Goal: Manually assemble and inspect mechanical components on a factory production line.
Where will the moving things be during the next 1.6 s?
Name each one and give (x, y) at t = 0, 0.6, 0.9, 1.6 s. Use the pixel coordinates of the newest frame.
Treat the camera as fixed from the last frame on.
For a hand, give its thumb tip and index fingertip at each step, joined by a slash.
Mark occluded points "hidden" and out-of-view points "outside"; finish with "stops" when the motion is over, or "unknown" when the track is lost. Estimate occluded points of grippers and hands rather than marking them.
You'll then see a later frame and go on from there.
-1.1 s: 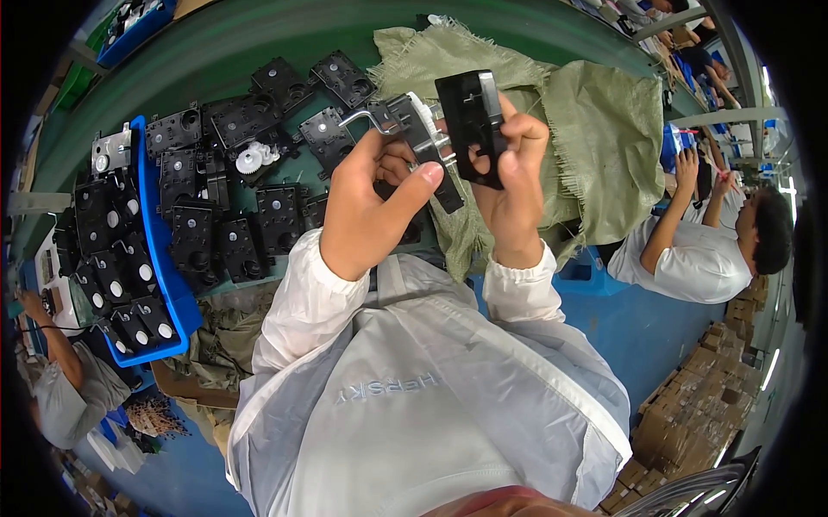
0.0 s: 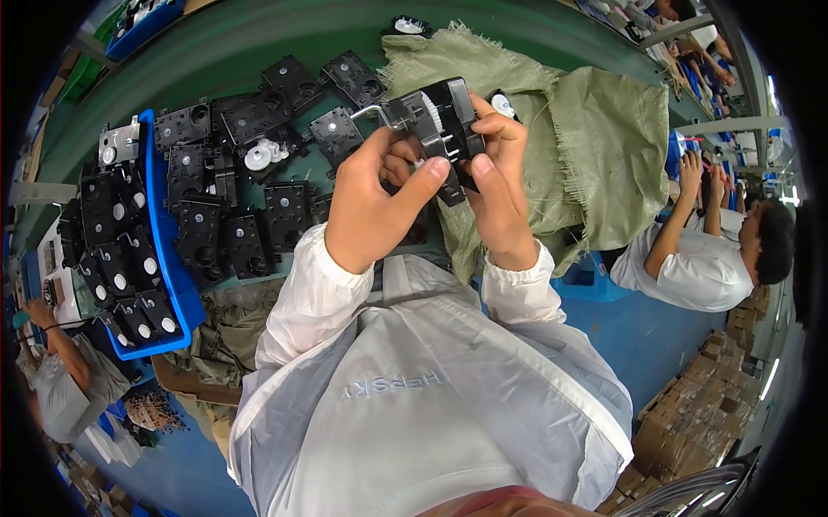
black gear mechanism with metal crank: (424, 132) (427, 152) (441, 140) hidden
black plastic housing cover: (459, 127) (442, 139) (451, 127) hidden
left hand: (438, 173)/(426, 150) (451, 197)/(431, 164) (442, 186)/(413, 159) (279, 63)/(267, 61)
right hand: (473, 164)/(469, 124) (507, 139)/(485, 93) (470, 76)/(430, 80) (297, 76)/(299, 69)

